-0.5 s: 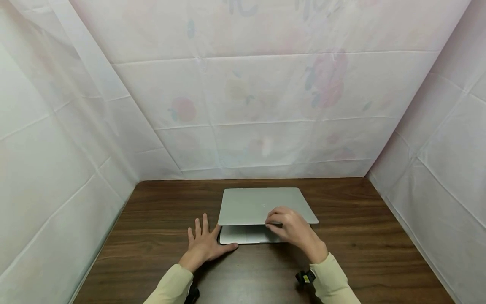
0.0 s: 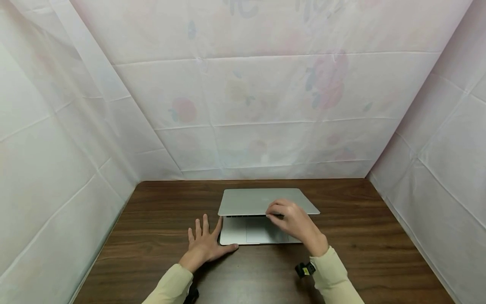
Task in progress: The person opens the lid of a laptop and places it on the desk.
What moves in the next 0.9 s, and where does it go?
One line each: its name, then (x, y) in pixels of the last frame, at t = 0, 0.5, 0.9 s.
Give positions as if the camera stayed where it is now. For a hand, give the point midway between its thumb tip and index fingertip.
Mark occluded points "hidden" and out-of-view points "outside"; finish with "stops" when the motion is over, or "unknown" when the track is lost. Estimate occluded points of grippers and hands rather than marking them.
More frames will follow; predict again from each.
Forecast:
right hand: (261, 218) (260, 206) (260, 200)

